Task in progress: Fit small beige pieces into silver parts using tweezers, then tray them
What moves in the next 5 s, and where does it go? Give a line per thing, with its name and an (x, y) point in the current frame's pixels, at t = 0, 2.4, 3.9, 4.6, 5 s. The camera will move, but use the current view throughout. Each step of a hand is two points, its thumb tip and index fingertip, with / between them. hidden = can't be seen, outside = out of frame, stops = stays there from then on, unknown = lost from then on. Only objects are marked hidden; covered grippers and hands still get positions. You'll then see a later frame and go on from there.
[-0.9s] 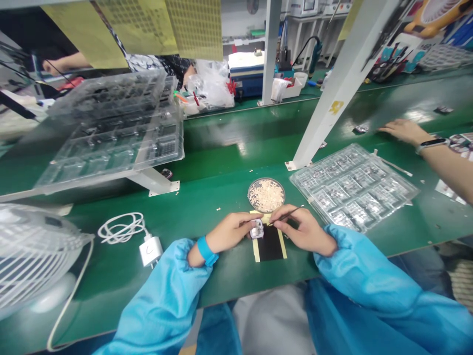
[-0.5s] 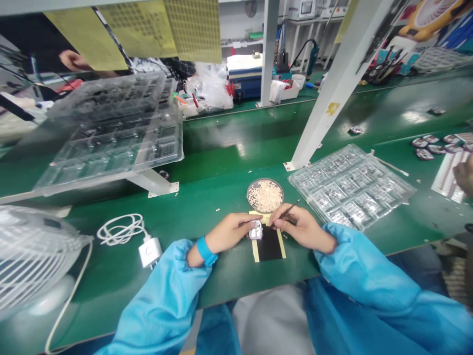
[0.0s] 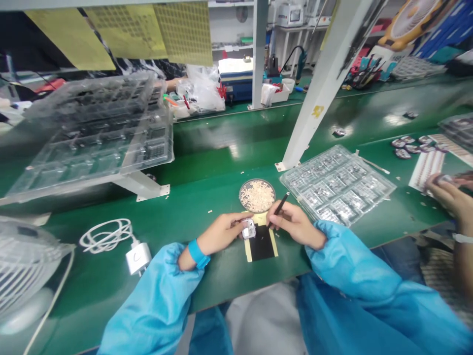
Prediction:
black tweezers: (279, 207) hidden (263, 203) stops
small silver and purple housing: (248, 230) (233, 217) (241, 206) (244, 206) (246, 203)
left hand: (251, 223)/(256, 216) (241, 212)/(245, 205) (246, 218)/(243, 199) (245, 217)/(243, 200) (250, 216)/(246, 199)

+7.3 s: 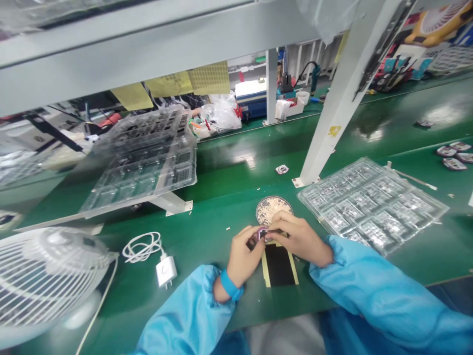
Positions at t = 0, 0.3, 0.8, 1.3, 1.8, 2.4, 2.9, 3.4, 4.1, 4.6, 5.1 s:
black tweezers: (276, 232) (275, 230) (291, 216) (295, 210) (295, 232) (298, 235) (294, 241) (294, 242) (290, 250) (301, 245) (296, 249)
small silver and purple housing: (262, 234) (258, 234) (234, 188) (222, 187) stops
small silver and purple housing: (282, 170) (282, 170) (282, 170) (284, 179) (252, 257) (257, 254) (256, 253) (256, 252) (252, 253) (259, 249) (261, 245)
left hand: (263, 239)/(269, 230) (261, 235)/(266, 227) (232, 189)/(231, 182) (282, 177)/(277, 171) (263, 236)/(267, 231) (266, 244)/(272, 239) (265, 245)/(272, 238) (265, 249)/(272, 237) (266, 244)/(265, 238) (268, 238)/(269, 233) (267, 238)/(270, 232)
right hand: (269, 235)/(267, 233) (270, 233)/(268, 232) (283, 215)/(279, 215) (289, 214)/(289, 213) (287, 236)/(286, 233) (289, 240)/(288, 238) (286, 246)/(283, 244) (284, 247)/(281, 244) (287, 256)/(287, 255) (291, 249)/(294, 245) (286, 255)/(286, 250)

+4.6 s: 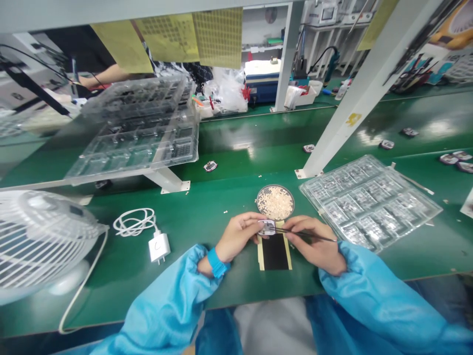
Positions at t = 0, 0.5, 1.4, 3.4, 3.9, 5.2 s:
small silver and purple housing: (268, 228) (270, 225) (272, 227) (243, 303) (227, 266) (255, 240)
left hand: (267, 223)/(268, 219) (267, 223)/(269, 218) (266, 226)/(272, 219) (258, 230)/(256, 223) (250, 217)/(250, 214) (258, 216)/(266, 219)
right hand: (290, 236)/(295, 232) (284, 241)/(286, 236) (283, 240)/(286, 238) unknown

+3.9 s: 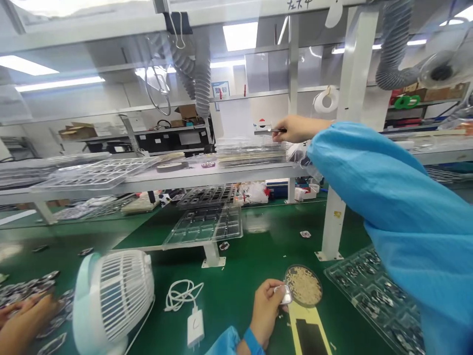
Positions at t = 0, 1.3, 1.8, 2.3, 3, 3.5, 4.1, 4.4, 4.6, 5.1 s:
black tweezers: (272, 130) hidden hidden (315, 286) (315, 289) (312, 290) (312, 292) (318, 285) (315, 295) (315, 291)
small silver and purple housing: (284, 294) (296, 286) (295, 282) (293, 275) (295, 274) (296, 272) (300, 274) (300, 271) (299, 272) (301, 275)
left hand: (288, 285)/(286, 289) (294, 289)/(301, 297) (303, 297)/(306, 314) (293, 293)/(296, 290) (301, 305)/(297, 286) (301, 301)/(299, 288) (300, 301)/(303, 293) (298, 301)/(301, 290) (298, 303)/(301, 291) (297, 302)/(300, 294)
right hand: (274, 143)/(276, 140) (352, 266)/(354, 265) (301, 290)/(297, 287) (307, 289)/(305, 289) (302, 294)/(309, 309) (299, 297)/(302, 295) (297, 295)/(306, 303) (305, 290)/(305, 289) (305, 299)/(303, 294) (308, 290)/(306, 291)

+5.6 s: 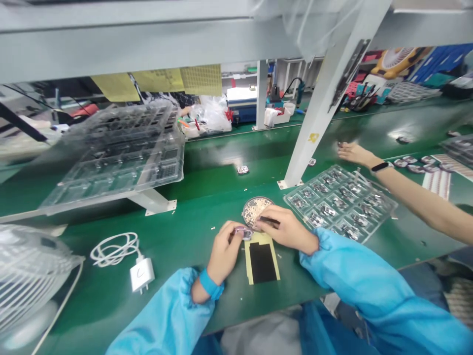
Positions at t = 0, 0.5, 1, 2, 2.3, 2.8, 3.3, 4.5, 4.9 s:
black tweezers: (269, 221) (291, 210) (278, 226) (281, 236) (280, 237) (280, 238) (277, 238) (282, 236) (283, 235)
small silver and purple housing: (243, 233) (217, 208) (194, 185) stops
small silver and purple housing: (242, 170) (242, 170) (238, 193) (244, 239) (244, 238) (245, 238) (245, 238) (243, 237) (243, 234)
left hand: (243, 228)/(248, 228) (242, 175)/(230, 169) (243, 194)/(237, 186) (253, 239)/(252, 235) (253, 239)/(251, 235) (253, 239)/(251, 234) (253, 239)/(252, 235) (254, 238)/(253, 233) (253, 233)/(254, 229)
right hand: (259, 224)/(256, 221) (283, 214)/(284, 220) (273, 228)/(274, 227) (269, 240)/(267, 237) (269, 241)/(268, 238) (269, 240)/(267, 238) (268, 242)/(265, 238) (270, 240)/(266, 236) (272, 239)/(269, 236)

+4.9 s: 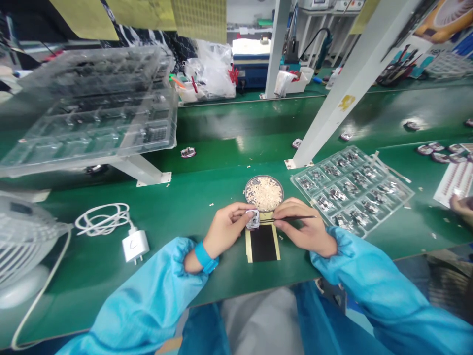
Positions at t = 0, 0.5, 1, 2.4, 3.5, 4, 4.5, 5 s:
black tweezers: (291, 218) (290, 228) (302, 214) (277, 204) (272, 203) (268, 205) (272, 201) (274, 200)
small silver and purple housing: (253, 219) (251, 218) (256, 225) (253, 214) (252, 208) (253, 211) stops
left hand: (255, 214)/(256, 209) (254, 212)/(253, 208) (263, 224)/(260, 218) (249, 208)/(253, 204) (254, 216)/(252, 199) (257, 215)/(255, 204) (256, 217)/(252, 204) (259, 214)/(256, 203)
right hand: (277, 222)/(275, 219) (275, 230)/(271, 229) (284, 214)/(286, 212) (263, 214)/(262, 210) (258, 208)/(264, 215) (255, 215)/(258, 209) (255, 219)/(263, 214) (258, 209)/(262, 209)

